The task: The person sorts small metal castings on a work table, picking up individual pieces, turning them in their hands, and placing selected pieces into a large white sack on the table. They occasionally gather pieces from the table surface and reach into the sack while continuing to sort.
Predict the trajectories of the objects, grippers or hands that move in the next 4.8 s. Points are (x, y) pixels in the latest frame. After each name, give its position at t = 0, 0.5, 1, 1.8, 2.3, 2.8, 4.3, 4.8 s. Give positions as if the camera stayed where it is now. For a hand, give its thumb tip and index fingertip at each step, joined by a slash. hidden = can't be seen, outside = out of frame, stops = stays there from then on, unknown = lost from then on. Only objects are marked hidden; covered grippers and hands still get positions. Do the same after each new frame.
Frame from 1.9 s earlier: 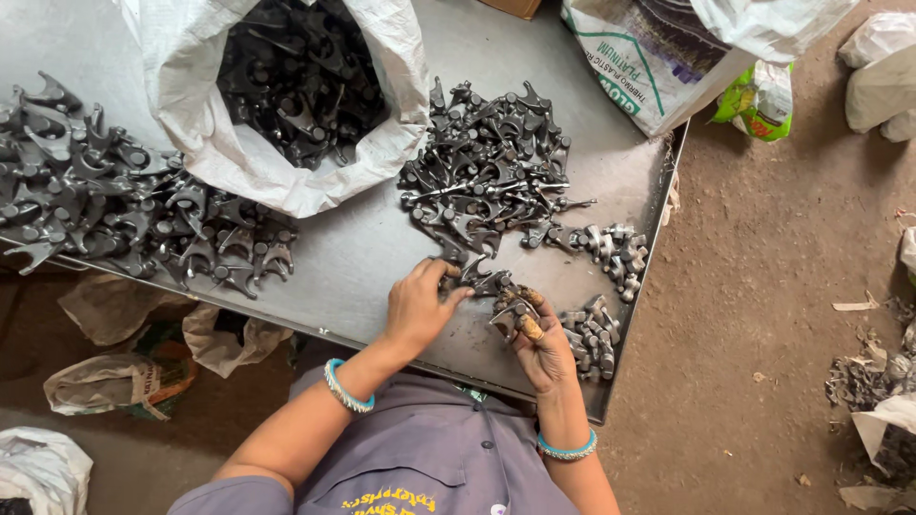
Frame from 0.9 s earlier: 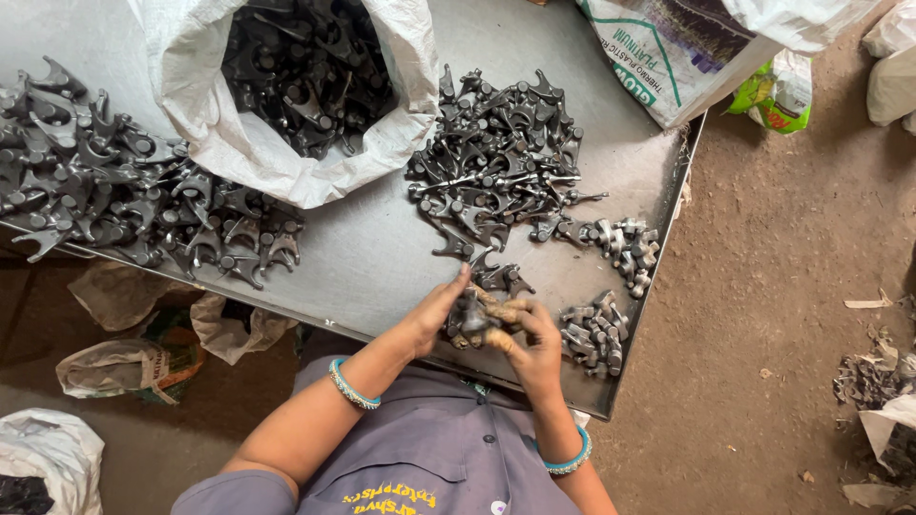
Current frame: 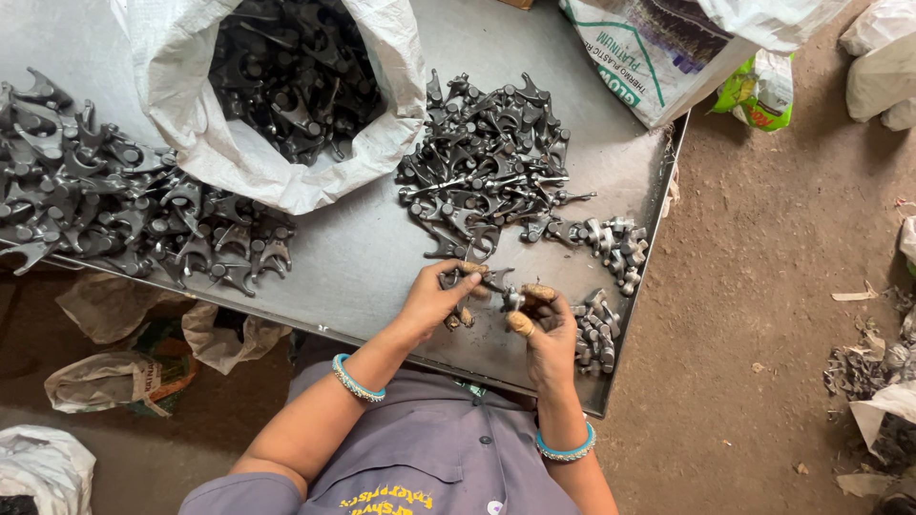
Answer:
handful of dark forked castings: (455, 293) (450, 300) (455, 289) (412, 246) hidden hidden hidden hidden
dark forked metal casting: (502, 288) (493, 275) (507, 292) (472, 269) (476, 286) (495, 301) (482, 315) (486, 321)
dark forked metal casting: hidden hidden hidden hidden hidden hidden (431, 260) (460, 274)
left hand: (479, 276)/(484, 272) (466, 275)/(467, 274) (477, 295)/(474, 264) (411, 209)/(416, 207) (410, 169)/(392, 145) (415, 241)/(419, 177) (448, 259)/(434, 245) (482, 320)/(472, 298)
right hand: (514, 315)/(531, 289) (493, 292)/(510, 262) (518, 300)/(526, 277) (481, 290)/(474, 273) (473, 303)/(474, 276) (488, 314)/(504, 291) (484, 331)/(497, 293) (484, 334)/(506, 305)

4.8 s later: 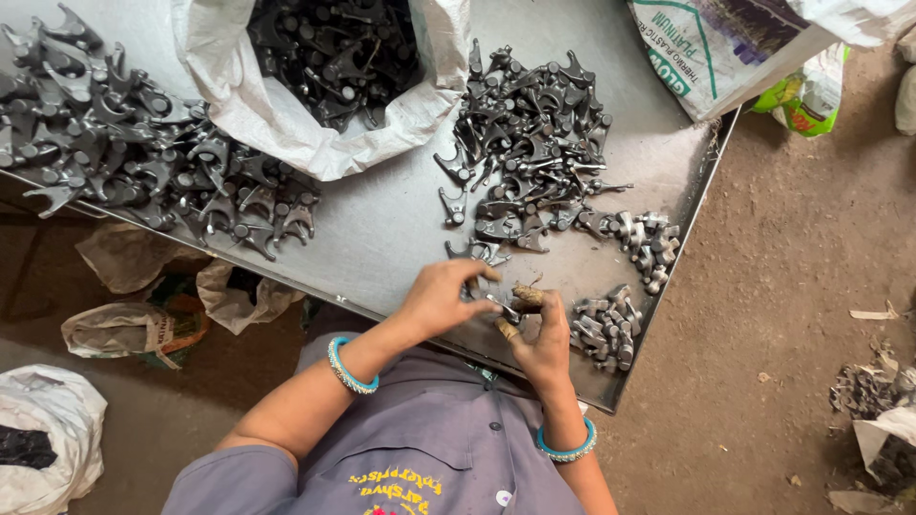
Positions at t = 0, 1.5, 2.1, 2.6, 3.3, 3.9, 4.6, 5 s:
dark forked metal casting: (479, 257) (464, 275) (480, 284) (484, 293) (478, 277) (469, 280) (318, 222) (312, 276)
dark forked metal casting: hidden (515, 304) (525, 307) (540, 305) (521, 299) (503, 292) (498, 305) (498, 305)
left hand: (498, 306)/(489, 283) (480, 287)/(460, 272) (507, 301)/(493, 293) (494, 261)/(497, 271) (472, 236)/(489, 250) (497, 299)/(490, 274) (335, 221)/(306, 203) (421, 232)/(418, 198)
right hand: (498, 320)/(523, 293) (530, 315)/(542, 290) (555, 302)/(536, 297) (530, 317)/(562, 299) (508, 265)/(534, 242) (492, 303)/(515, 282) (532, 243)/(532, 212) (524, 252)/(544, 228)

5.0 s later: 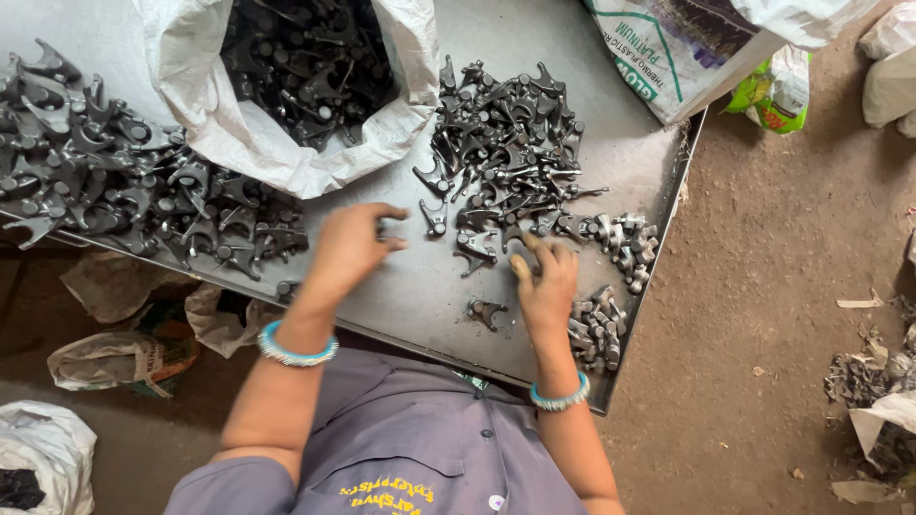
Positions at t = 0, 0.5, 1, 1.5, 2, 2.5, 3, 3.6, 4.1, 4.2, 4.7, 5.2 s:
dark forked metal casting: (434, 219) (442, 238) (422, 277) (316, 268) stops
handful of dark forked castings: hidden (527, 264) (467, 303) (496, 300) (491, 306) (475, 314) (452, 295) (451, 280) (465, 303) (463, 304) (472, 304) (301, 35)
dark forked metal casting: hidden hidden hidden hidden hidden hidden hidden (510, 308) (511, 318) (519, 318) (488, 298) hidden
left hand: (406, 244)/(401, 210) (460, 253)/(452, 226) (450, 286)/(443, 280) (331, 229)/(302, 215) (493, 315)/(484, 317) (483, 304)/(486, 322) (464, 268)/(476, 272) (463, 286)/(473, 251) (479, 314)/(492, 287) (486, 311)/(493, 292) (470, 264)/(488, 285) (261, 61)/(332, 48)
right hand: (510, 258)/(528, 233) (513, 269)/(540, 248) (468, 320)/(496, 287) (504, 315)/(512, 287) (530, 319)/(533, 286) (524, 305)/(513, 300) (492, 282)/(506, 256) (489, 323)/(521, 296) (529, 322)/(539, 295) (541, 322)/(544, 295) (494, 317)/(516, 291) (484, 308)/(502, 290)

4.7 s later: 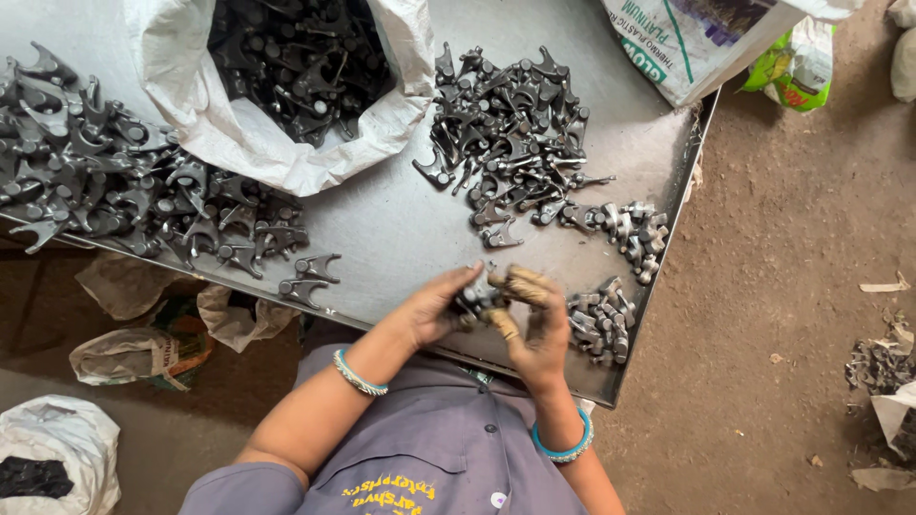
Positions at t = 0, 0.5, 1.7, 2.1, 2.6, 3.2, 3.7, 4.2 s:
handful of dark forked castings: (477, 298) (293, 28) hidden hidden hidden hidden hidden hidden
dark forked metal casting: hidden (494, 277) (506, 277) (498, 254) (506, 304) (531, 303) (511, 305) (512, 287)
handful of dark forked castings: hidden hidden hidden hidden (459, 184) (480, 237) (464, 283) (437, 262)
left hand: (474, 258)/(493, 278) (253, 56)/(326, 40) (467, 236)/(481, 251) (474, 215)/(435, 109) (478, 217)/(446, 134) (493, 273)/(475, 207) (484, 273)/(487, 268) (470, 267)/(471, 244)
right hand: (498, 311)/(521, 285) (489, 302)/(508, 283) (494, 277)/(502, 261) (474, 280)/(494, 261) (503, 318)/(527, 303) (548, 305)/(534, 292) (527, 308)/(517, 296) (499, 297)/(511, 273)

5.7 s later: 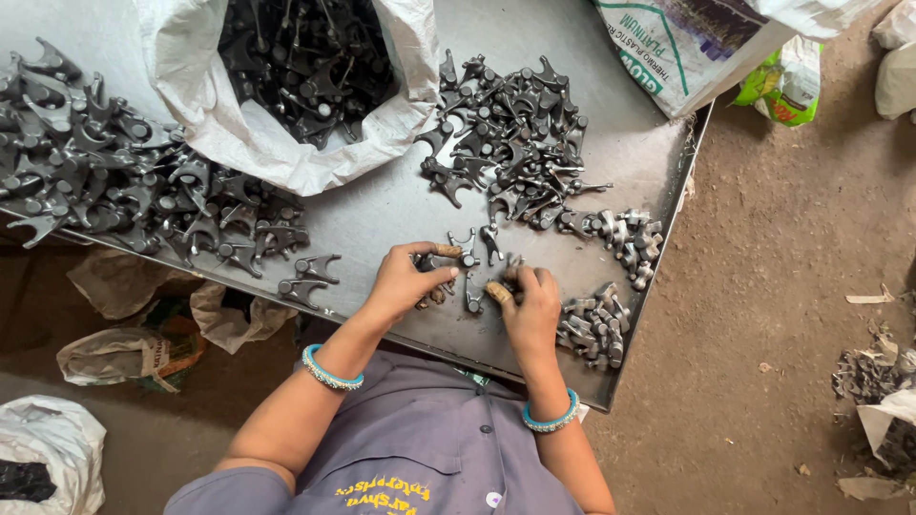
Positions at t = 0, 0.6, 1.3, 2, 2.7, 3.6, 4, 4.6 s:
handful of dark forked castings: (437, 269) (464, 286) (460, 295) hidden hidden hidden hidden hidden
dark forked metal casting: hidden hidden hidden (539, 277) (515, 300) (453, 237) hidden hidden
handful of dark forked castings: hidden hidden hidden hidden hidden (446, 179) (450, 184) (462, 245)
left hand: (456, 273)/(457, 256) (478, 292)/(479, 276) (462, 247)/(490, 271) (324, 112)/(314, 83) (496, 291)/(498, 285) (482, 233)/(476, 221) (440, 203)/(441, 156) (480, 255)/(479, 234)
right hand: (492, 288)/(511, 276) (548, 312)/(541, 296) (503, 276)/(510, 261) (523, 290)/(547, 266) (536, 305)/(537, 281) (485, 290)/(506, 262) (499, 286)/(522, 272) (546, 299)/(542, 289)

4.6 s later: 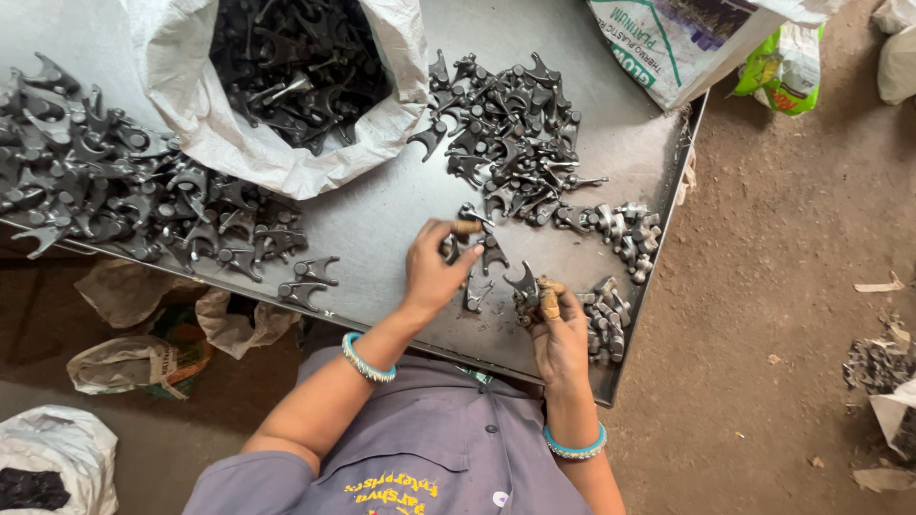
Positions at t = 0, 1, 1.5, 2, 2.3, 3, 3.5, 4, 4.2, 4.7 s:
handful of dark forked castings: (461, 243) (468, 258) (461, 295) (290, 29) hidden hidden hidden hidden hidden hidden
dark forked metal casting: hidden hidden (494, 247) (509, 254) (509, 273) (498, 288) (497, 282) (476, 284) (471, 284) (500, 294)
left hand: (479, 253)/(477, 232) (489, 263)/(491, 231) (460, 249)/(486, 270) (250, 45)/(311, 29) (483, 246)/(483, 220) (481, 288)/(481, 275) (494, 267)/(489, 264) outside (524, 27)/outside (486, 132)/(449, 102)
right hand: (546, 295)/(543, 285) (553, 280)/(550, 264) (502, 298)/(493, 289) (497, 266)/(515, 240) (522, 292)/(540, 261) (500, 309)/(520, 278) (502, 287)/(499, 275) (449, 325)/(464, 283) (452, 318)/(464, 286) (493, 315)/(510, 290)

